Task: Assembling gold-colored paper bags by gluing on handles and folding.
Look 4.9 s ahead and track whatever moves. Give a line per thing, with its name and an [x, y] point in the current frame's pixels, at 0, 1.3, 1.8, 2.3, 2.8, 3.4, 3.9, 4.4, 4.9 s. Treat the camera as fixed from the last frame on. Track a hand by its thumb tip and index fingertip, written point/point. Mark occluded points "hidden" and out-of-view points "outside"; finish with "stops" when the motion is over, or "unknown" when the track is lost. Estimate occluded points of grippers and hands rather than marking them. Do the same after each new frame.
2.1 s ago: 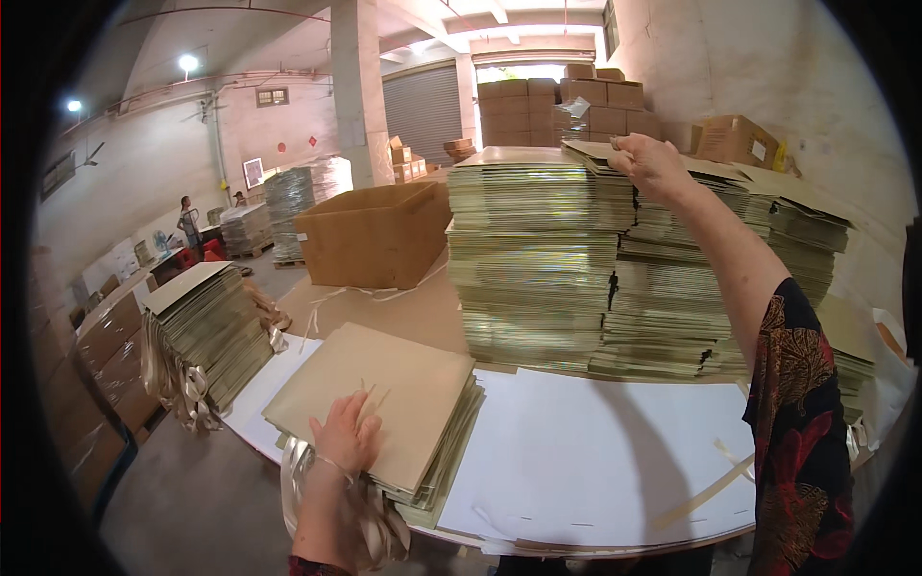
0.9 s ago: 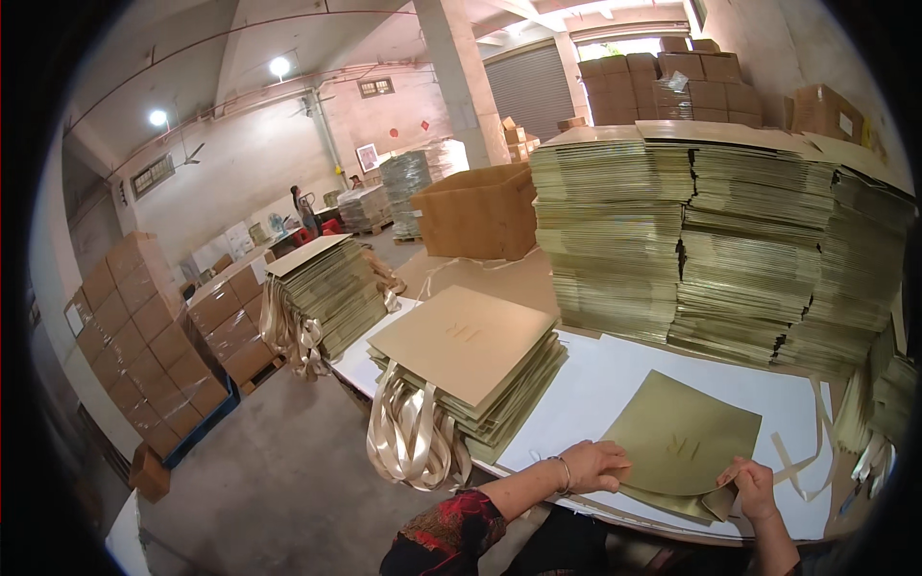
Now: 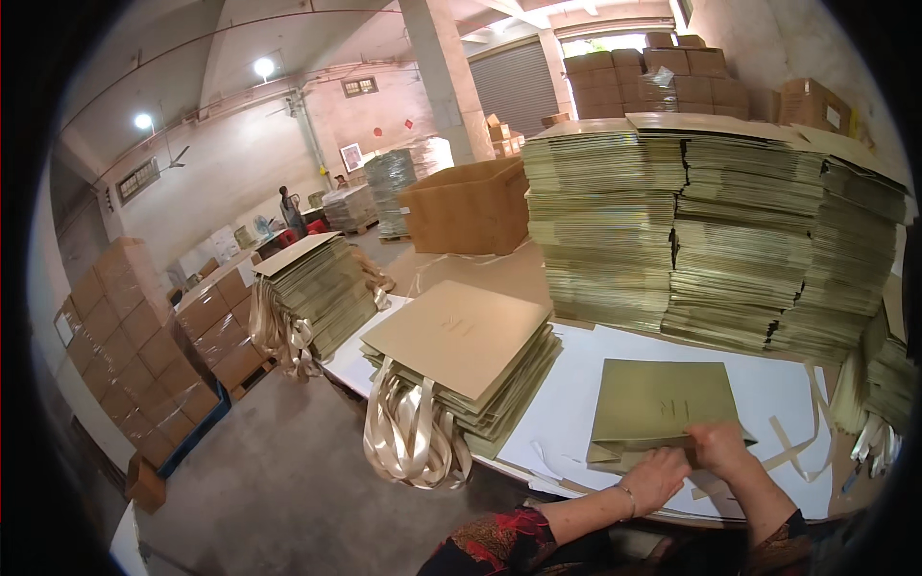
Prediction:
gold paper bag: [666, 410] [669, 397] [663, 395] [669, 385] [669, 384] [666, 385] [652, 383] [646, 384] [643, 388]
champagne satin ribbon: [778, 459] [778, 459] [791, 458] [760, 487] [750, 491] [738, 495] [661, 540] [752, 528] [643, 517]
left hand: [682, 479]/[681, 470] [642, 456]/[650, 418] [639, 457]/[636, 433] [660, 437]/[654, 433] [658, 440]/[653, 435] [655, 445]/[654, 437] [611, 452]/[613, 446] [608, 452]/[604, 451] [678, 436]/[675, 425]
right hand: [696, 444]/[690, 435] [708, 511]/[713, 491] [714, 517]/[713, 514] [659, 465]/[647, 475] [656, 464]/[647, 477] [648, 463]/[642, 480] outside/[685, 575] unknown

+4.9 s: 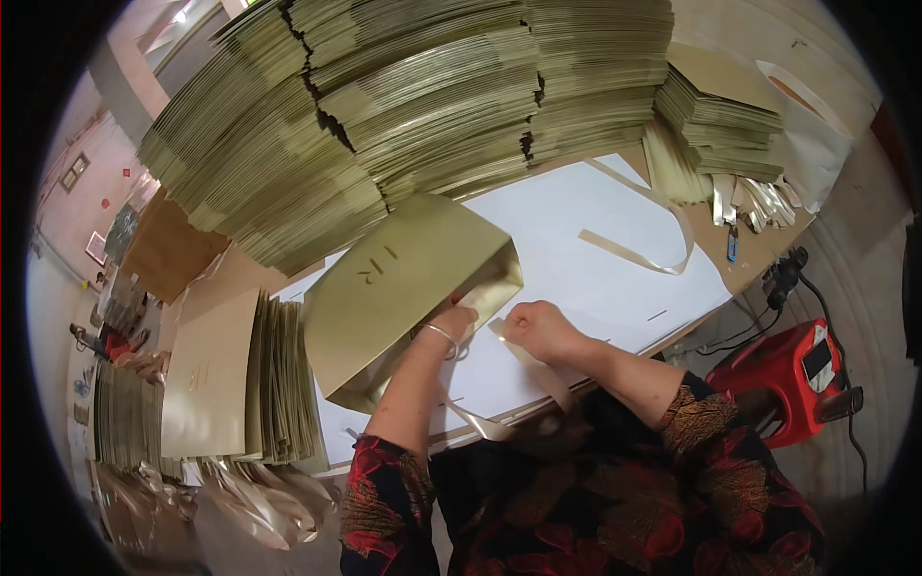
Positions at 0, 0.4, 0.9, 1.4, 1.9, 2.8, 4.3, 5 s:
gold paper bag: [408, 292] [420, 280] [425, 277] [425, 277] [418, 289] [418, 287] [440, 270] [432, 269]
champagne satin ribbon: [504, 432] [506, 434] [510, 442] [511, 444] [516, 440] [507, 450] [521, 444] [523, 442]
left hand: [482, 314]/[473, 303] [482, 307]/[479, 300] [489, 307]/[486, 300] [486, 311]/[479, 304] [484, 321]/[472, 306] [402, 376]/[400, 364] [510, 341]/[507, 332] [518, 347]/[494, 331]
right hand: [506, 330]/[511, 333] [499, 330]/[509, 338] [503, 331]/[508, 337] [494, 330]/[501, 342] [502, 332]/[520, 326] [500, 308]/[490, 295] [656, 207]/[650, 197] [677, 183]/[675, 190]

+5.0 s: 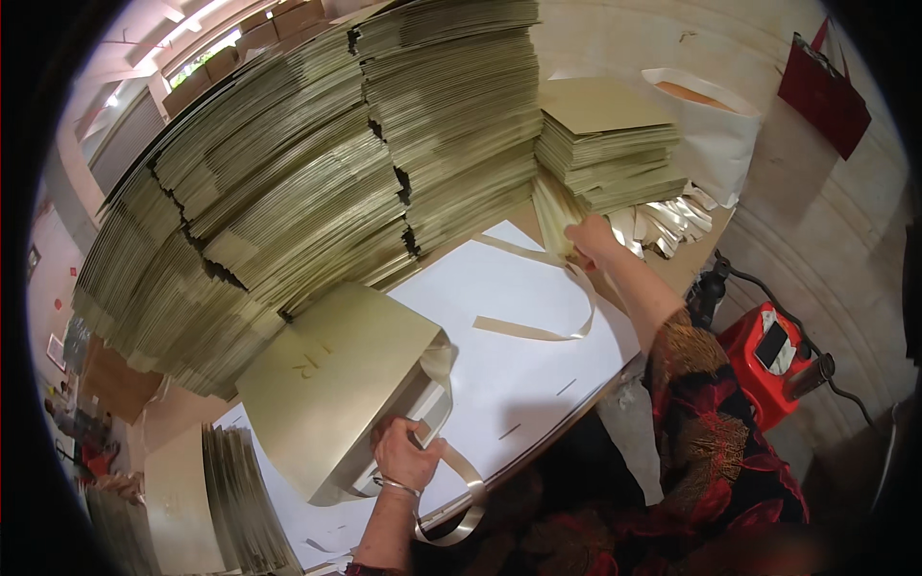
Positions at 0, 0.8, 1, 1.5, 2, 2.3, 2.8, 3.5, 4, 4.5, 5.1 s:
champagne satin ribbon: [468, 526] [470, 532] [469, 532] [467, 532] [467, 533] [466, 534] [464, 536] [462, 540] [462, 539] [451, 546] [451, 546]
translucent glue stick: [579, 252] [648, 215] [684, 227] [791, 240] [772, 202] [759, 194] [757, 206] [719, 335] [619, 333] [613, 327] [579, 363]
black and red glue gun: [706, 292] [706, 292] [706, 292] [706, 292] [706, 292] [706, 292] [713, 292] [548, 406] [478, 424] [473, 422] [444, 464]
left hand: [441, 442]/[414, 431] [422, 439]/[405, 431] [407, 436]/[399, 433] [408, 442]/[398, 436] unknown
right hand: [572, 234]/[573, 241] [638, 227]/[644, 225] [658, 240]/[660, 242] [754, 237]/[750, 240] [740, 223]/[746, 235] [729, 228]/[738, 238] [708, 288]/[708, 292] [574, 438]/[565, 399] [499, 456]/[493, 433] [493, 452]/[487, 428] [473, 496]/[464, 475]

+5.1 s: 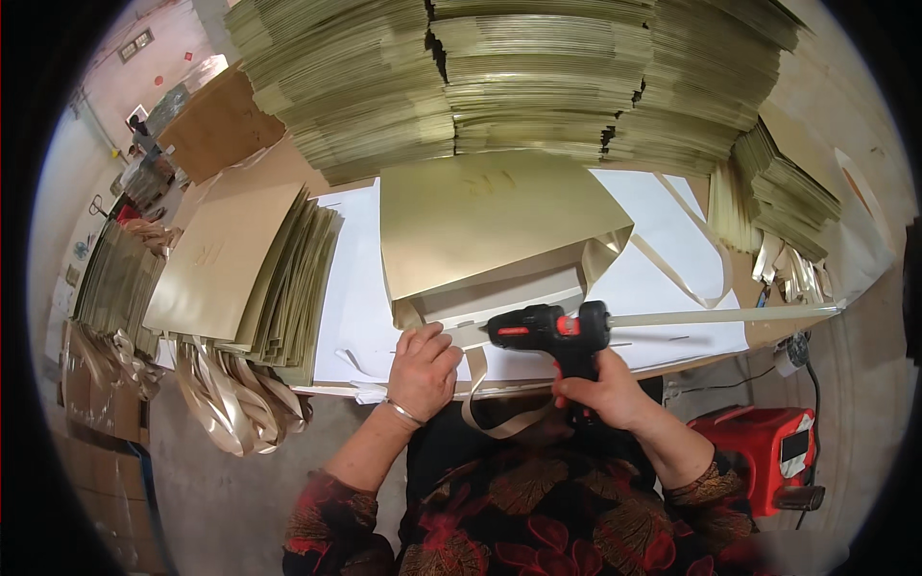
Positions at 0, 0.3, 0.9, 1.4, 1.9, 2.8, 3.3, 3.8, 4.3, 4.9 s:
gold paper bag: [497, 233] [498, 234] [497, 233] [494, 230] [462, 225] [479, 225] [490, 231] [486, 232] [493, 237] [495, 235]
translucent glue stick: [723, 315] [713, 309] [717, 292] [679, 287] [676, 247] [676, 271] [678, 280] [691, 276] [730, 307] hidden
black and red glue gun: [562, 337] [549, 342] [555, 335] [514, 310] [522, 300] [501, 310] [498, 310] [525, 305] [594, 291] [841, 351]
left hand: [450, 363]/[459, 352] [452, 367]/[459, 354] [448, 366]/[457, 357] [448, 369]/[456, 360] [495, 338]/[499, 314] [420, 323]/[429, 309] [440, 345]/[446, 342] [439, 346]/[445, 343] [441, 346]/[445, 342] [433, 319]/[446, 296]
right hand: [561, 385]/[559, 361] [554, 393]/[554, 369] [562, 386]/[560, 366] [514, 361]/[519, 342] [509, 350]/[514, 320] [504, 364]/[512, 339] [499, 359]/[498, 337] [525, 354]/[529, 328] [610, 335]/[629, 281] [827, 357]/[833, 347]

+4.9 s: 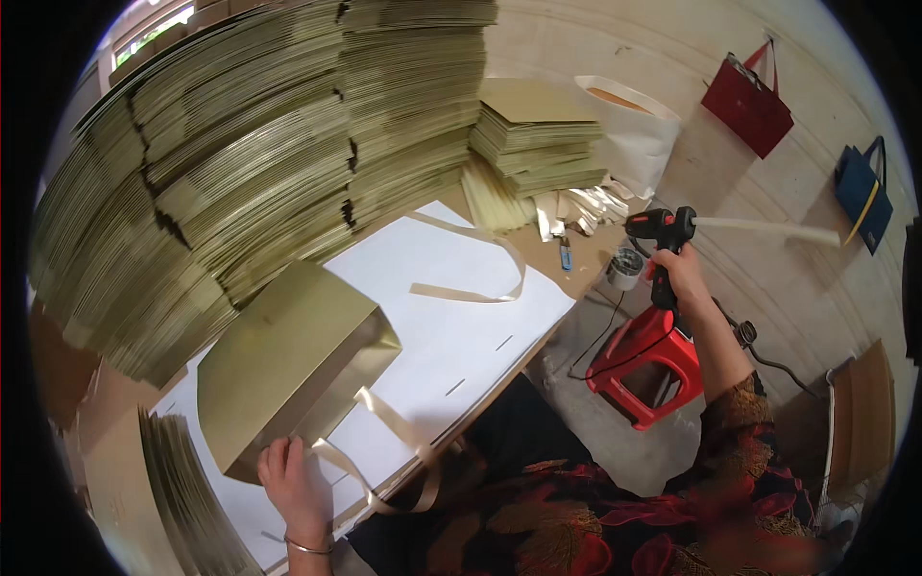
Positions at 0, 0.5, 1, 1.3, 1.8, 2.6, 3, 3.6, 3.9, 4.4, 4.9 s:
gold paper bag: [295, 367] [291, 357] [290, 365] [278, 375] [279, 382] [308, 435] [313, 447] [210, 467] [202, 392] [313, 429] [306, 386]
champagne satin ribbon: [425, 497] [425, 497] [425, 497] [425, 497] [425, 497] [425, 497] [425, 497] [156, 351] [74, 237] [282, 358] [282, 358]
translucent glue stick: [766, 228] [610, 236] hidden hidden hidden hidden hidden hidden hidden hidden hidden
black and red glue gun: [664, 239] [634, 263] stops
left hand: [299, 466]/[294, 442] [336, 422]/[320, 395] [387, 409]/[370, 370] [296, 439]/[287, 419] [326, 417]/[317, 402] [200, 521]/[200, 513] [247, 513]/[261, 506] [330, 444]/[309, 415] [277, 425]/[266, 351] [385, 482]/[369, 465] [309, 433]/[300, 426]
right hand: [654, 253]/[655, 240] [623, 244]/[632, 233] [403, 345]/[405, 343] [402, 346]/[403, 350] [411, 351]/[408, 351] [412, 305]/[412, 302] [400, 354]/[403, 368] [357, 438]/[354, 452] [388, 493]/[391, 500] [398, 385]/[387, 369] [381, 319]/[371, 316]

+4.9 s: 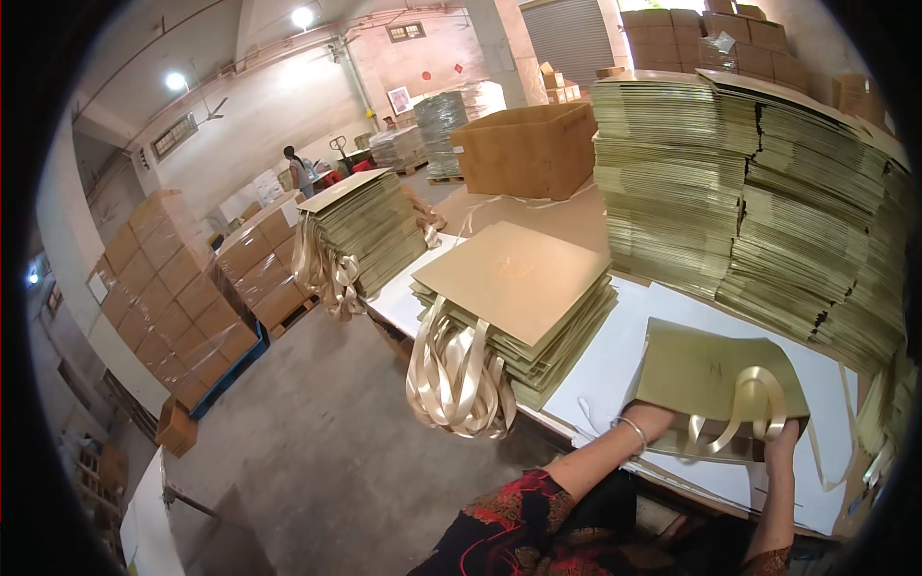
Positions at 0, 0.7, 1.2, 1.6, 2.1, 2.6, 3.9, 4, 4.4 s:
gold paper bag: [716, 386] [711, 396] [711, 396] [710, 399] [724, 349] [723, 370] [720, 373] [714, 369] [704, 361]
champagne satin ribbon: [756, 376] [756, 376] [756, 376] [756, 376] [814, 352] [833, 381] [805, 363] [802, 356] [779, 344]
champagne satin ribbon: [847, 461] [847, 461] [842, 472] [844, 476] [770, 495] [750, 503] [751, 495] [720, 507] [760, 547]
left hand: [676, 407]/[673, 397] [663, 497]/[723, 460] [637, 487]/[635, 478] [631, 452]/[654, 427] [678, 405]/[681, 378] [702, 414]/[701, 405] [681, 412]/[683, 394] [677, 410]/[681, 395] [655, 413]/[659, 396]
right hand: [779, 407]/[774, 399] [810, 467]/[812, 452] [825, 479]/[831, 465] [804, 436]/[808, 429] [766, 455]/[761, 447] [702, 445]/[696, 443] [680, 450]/[670, 456] [661, 488]/[656, 494] unknown

